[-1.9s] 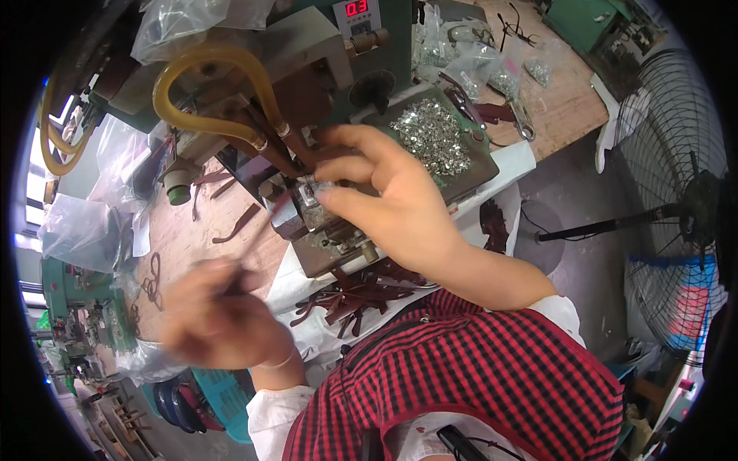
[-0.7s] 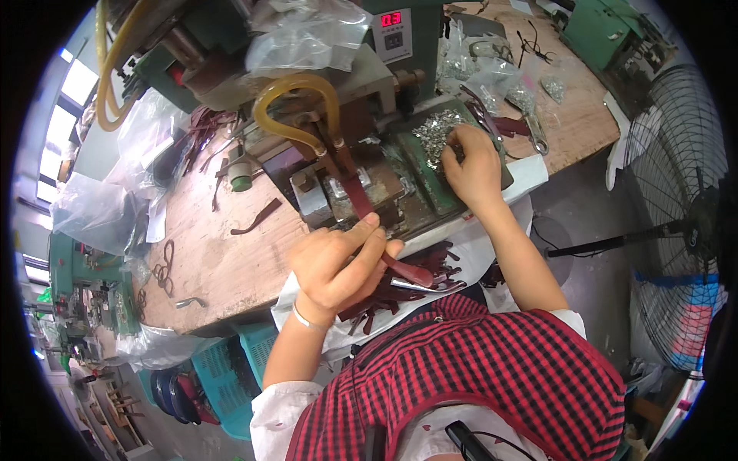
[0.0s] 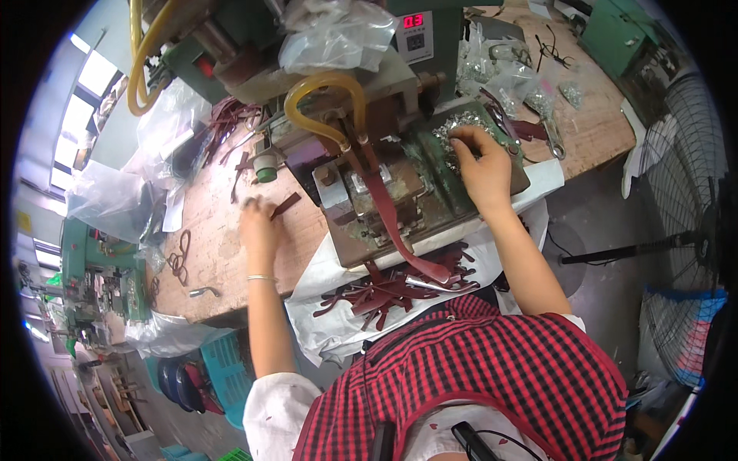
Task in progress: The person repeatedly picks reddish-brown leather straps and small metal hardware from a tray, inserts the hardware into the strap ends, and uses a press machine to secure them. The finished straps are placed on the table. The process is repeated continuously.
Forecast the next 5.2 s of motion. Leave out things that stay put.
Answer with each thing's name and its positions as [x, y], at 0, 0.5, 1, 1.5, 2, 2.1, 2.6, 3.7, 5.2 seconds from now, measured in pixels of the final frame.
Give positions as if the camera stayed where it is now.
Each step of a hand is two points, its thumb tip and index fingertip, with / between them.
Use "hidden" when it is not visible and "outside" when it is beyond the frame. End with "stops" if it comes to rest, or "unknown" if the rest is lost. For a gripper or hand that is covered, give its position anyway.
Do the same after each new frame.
reddish-brown strap: [280, 209] [277, 211] [288, 212] [404, 229] [413, 228] [413, 228] [413, 228] hidden hidden
reddish-brown strap: hidden hidden hidden [269, 175] [269, 175] [269, 175] [287, 179] [352, 219] [396, 230]
left hand: [271, 214]/[264, 202] [273, 196]/[272, 193] [259, 243]/[262, 232] [409, 224]/[405, 225] [333, 208]/[288, 188] [318, 175]/[272, 156] [276, 184]/[276, 184] [339, 230]/[344, 218] [290, 215]/[286, 209]
right hand: [458, 145]/[457, 136] [425, 165]/[422, 153] [378, 173]/[381, 139] [469, 163]/[473, 151] [475, 150]/[475, 141] [472, 148]/[472, 140] [481, 158]/[482, 151] [432, 159]/[432, 129] [497, 173]/[495, 166]

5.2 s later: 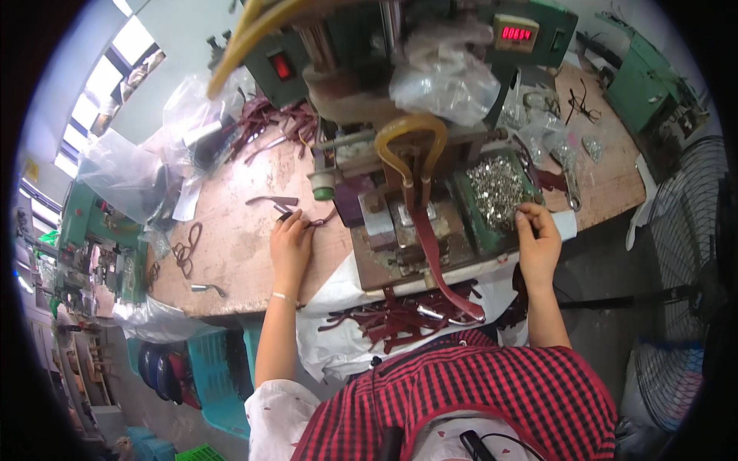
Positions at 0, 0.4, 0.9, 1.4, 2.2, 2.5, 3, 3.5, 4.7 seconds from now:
reddish-brown strap: [286, 213] [298, 230] [329, 232] [425, 268] [426, 264] [417, 307] stops
reddish-brown strap: [321, 220] [321, 220] [321, 220] [321, 220] [321, 220] [321, 220] [319, 231] [319, 239] [428, 263]
pile of reddish-brown straps: [409, 317] [409, 317] [409, 317] [409, 317] [409, 317] [409, 317] [499, 296] [521, 299] [521, 299]
left hand: [309, 228]/[306, 222] [297, 233]/[295, 232] [300, 253]/[296, 240] [432, 270]/[433, 265] [432, 253]/[435, 257] [362, 317]/[355, 309] [468, 318]/[451, 282] [307, 242]/[312, 234] [431, 256]/[434, 257]
right hand: [520, 217]/[518, 211] [457, 203]/[455, 188] [421, 210]/[429, 170] [498, 205]/[502, 193] [510, 184]/[510, 178] [509, 190]/[510, 180] [497, 191]/[495, 178] [503, 203]/[500, 190] [506, 193]/[510, 188]

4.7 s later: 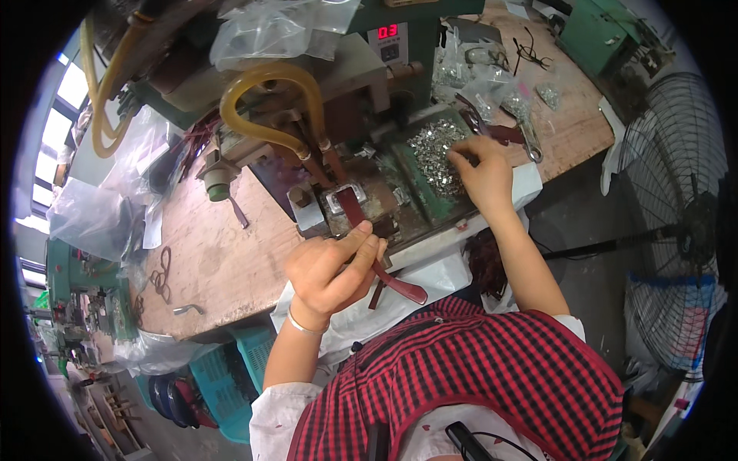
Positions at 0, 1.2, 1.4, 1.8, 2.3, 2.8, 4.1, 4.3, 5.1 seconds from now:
reddish-brown strap: [239, 212] [245, 224] [238, 238] [253, 236] [326, 246] [198, 207] [374, 250] stops
left hand: [374, 239]/[374, 240] [244, 227]/[238, 228] [234, 237]/[234, 235] [243, 231]/[253, 231] [325, 244]/[318, 242] [222, 194]/[229, 188] [270, 214]/[267, 206] [304, 227]/[296, 205] [242, 242]/[246, 226]
right hand: [455, 157]/[458, 151] [479, 174]/[478, 165] [478, 186]/[474, 174] [361, 180]/[361, 157] [363, 210]/[360, 150] [381, 167]/[357, 141] [441, 145]/[440, 135] [460, 156]/[459, 147] [359, 181]/[360, 149]

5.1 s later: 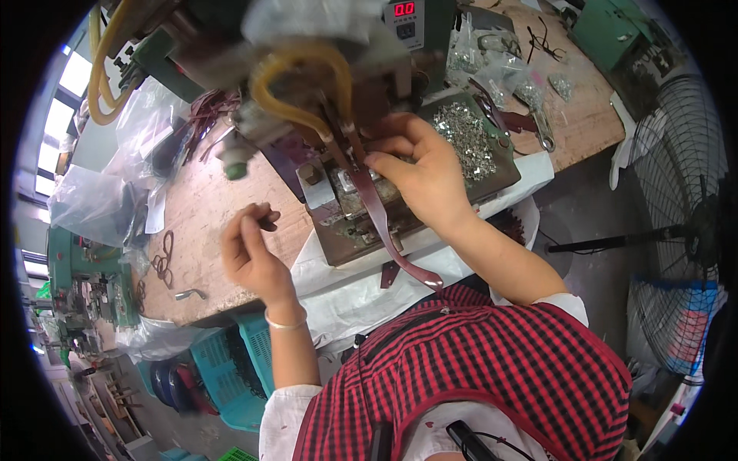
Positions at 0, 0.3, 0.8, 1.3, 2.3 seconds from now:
white woven sack: [375, 297] [375, 297] [375, 297] [437, 275] [484, 263]
left hand: [246, 223]/[251, 207] [245, 211]/[256, 187] [415, 278]/[394, 248] [495, 289]/[495, 270] [472, 322]/[465, 300]
right hand: [371, 161]/[372, 128] [364, 177]/[366, 126] [499, 253]/[495, 248] [477, 292]/[482, 277] [544, 226]/[542, 229]

